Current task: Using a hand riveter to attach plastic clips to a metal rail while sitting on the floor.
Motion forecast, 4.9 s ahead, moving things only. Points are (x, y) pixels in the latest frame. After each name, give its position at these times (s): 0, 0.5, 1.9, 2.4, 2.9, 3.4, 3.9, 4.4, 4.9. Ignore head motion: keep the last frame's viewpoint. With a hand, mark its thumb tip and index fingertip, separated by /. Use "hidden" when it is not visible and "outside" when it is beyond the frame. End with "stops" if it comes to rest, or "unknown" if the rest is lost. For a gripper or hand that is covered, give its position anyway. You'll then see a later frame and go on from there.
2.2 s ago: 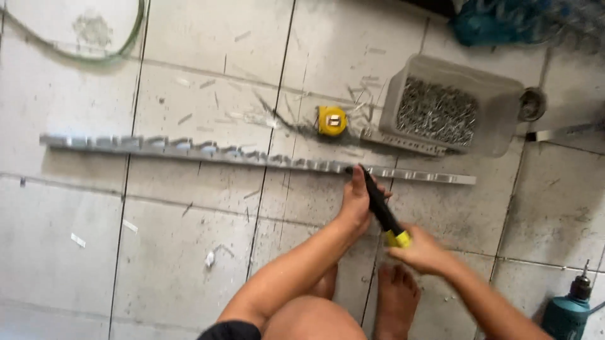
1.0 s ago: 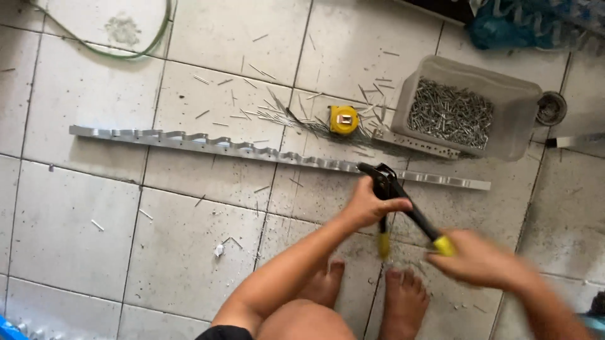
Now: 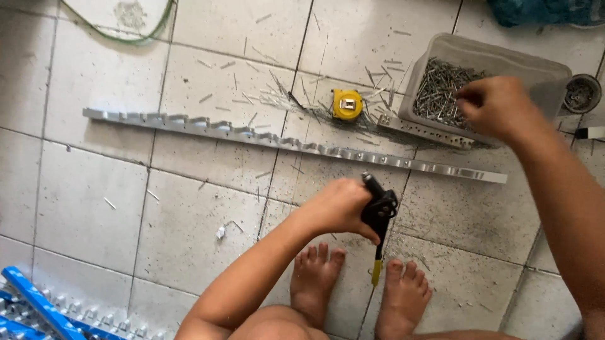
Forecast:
black hand riveter with yellow grips: (379, 219) (397, 233) (393, 229) (378, 194) (378, 194) (383, 188) (391, 187) (421, 201) (413, 201)
long metal rail with clips: (295, 145) (295, 145) (295, 145) (295, 145) (295, 145) (295, 145) (295, 145) (304, 144) (311, 146)
left hand: (374, 242)/(366, 212) (377, 247)/(383, 226) (381, 246)/(385, 221) (375, 155)/(378, 175) (372, 153)/(382, 172) (379, 155)/(382, 170) (378, 151)/(383, 167) (394, 157)/(411, 177) (388, 156)/(414, 179)
right hand: (460, 111)/(455, 96) (407, 188)/(396, 181) (403, 197)/(395, 185) (376, 241)/(382, 235) (380, 236)/(387, 228) (388, 235)/(393, 227) (394, 234)/(406, 218) (432, 250)/(437, 244) (411, 252)/(424, 239)

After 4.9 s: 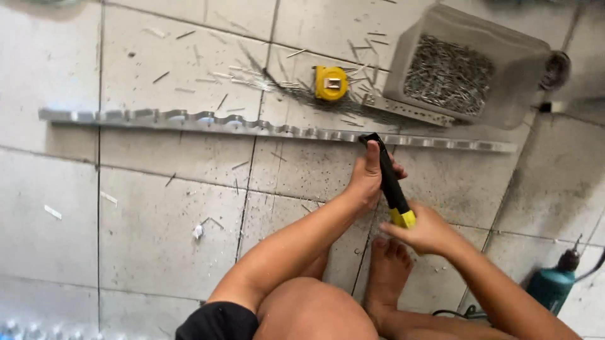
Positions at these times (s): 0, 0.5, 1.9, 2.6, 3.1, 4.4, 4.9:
black hand riveter with yellow grips: (391, 187) (397, 191) (371, 194) (377, 200) (392, 176) (385, 174) (380, 183)
long metal rail with clips: (284, 130) (299, 135) (288, 128) (288, 128) (288, 128) (288, 128) (290, 132)
left hand: (368, 143)/(392, 165) (376, 140)/(398, 161) (364, 199)/(356, 188) (372, 201)/(363, 195) (388, 193)/(370, 177) (369, 135)/(379, 156) (358, 134)/(377, 156)
right hand: (390, 237)/(401, 222) (389, 229)/(401, 217) (437, 95)/(437, 82) (387, 182)/(369, 163) (378, 207)/(384, 205) (392, 212)/(403, 210) (380, 218)/(393, 213)

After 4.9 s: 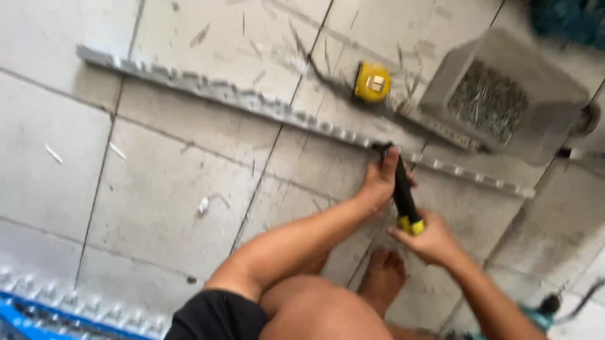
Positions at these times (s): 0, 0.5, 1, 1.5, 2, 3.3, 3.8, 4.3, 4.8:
black hand riveter with yellow grips: (403, 194) (411, 196) (418, 193) (429, 193) (381, 221) (410, 190) (404, 194) stops
long metal rail with clips: (312, 124) (327, 125) (349, 121) (339, 123) stops
left hand: (394, 142)/(405, 166) (407, 145)/(420, 176) (415, 150)/(422, 172) (434, 210)/(422, 188) (380, 244)/(375, 217) (434, 199)/(424, 189) (417, 160)/(413, 170) (420, 153)/(414, 172) (417, 154)/(417, 171)
right hand: (394, 228)/(408, 225) (398, 231)/(410, 229) (402, 230)/(411, 224) (448, 262)/(458, 271) (467, 102)/(465, 90) (431, 254)/(408, 193) (397, 241)/(399, 230) (409, 238)/(404, 220) (399, 236)/(395, 228)

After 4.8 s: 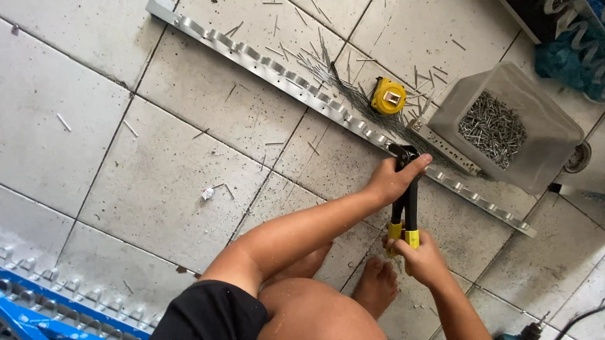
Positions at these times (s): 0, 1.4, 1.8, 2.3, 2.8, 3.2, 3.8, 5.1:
black hand riveter with yellow grips: (406, 200) (413, 201) (407, 204) (409, 208) (422, 210) (418, 207) (408, 200) (399, 236)
long metal rail with clips: (344, 118) (342, 126) (340, 124) (355, 136) (375, 141) (373, 151) (358, 139) (358, 139)
left hand: (426, 161)/(421, 179) (408, 150)/(405, 183) (410, 155)/(414, 183) (399, 156)/(412, 184) (420, 169)/(426, 195) (421, 175)/(427, 197) (404, 219)/(406, 197) (385, 249)/(391, 224)
right hand: (395, 244)/(391, 237) (401, 237)/(416, 242) (401, 252)/(405, 236) (403, 254)/(412, 234) (413, 257)/(413, 244) (399, 235)/(403, 243) (494, 136)/(492, 135) (429, 205)/(420, 180)

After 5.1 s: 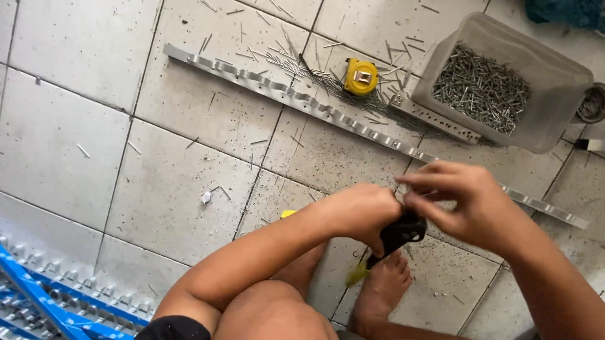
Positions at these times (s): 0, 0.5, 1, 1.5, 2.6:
black hand riveter with yellow grips: (392, 238) (401, 193) (408, 188) (407, 185) (423, 190)
long metal rail with clips: (371, 135) (371, 135) (371, 135) (369, 134) (395, 141)
left hand: (378, 252)/(385, 226) (411, 161)/(405, 172) (408, 142)/(416, 162) (401, 144)/(413, 170) (420, 152)/(432, 176)
right hand: (412, 203)/(399, 179) (392, 243)/(399, 229) (400, 229)/(415, 228) (399, 228)/(411, 226) (410, 229)/(416, 233)

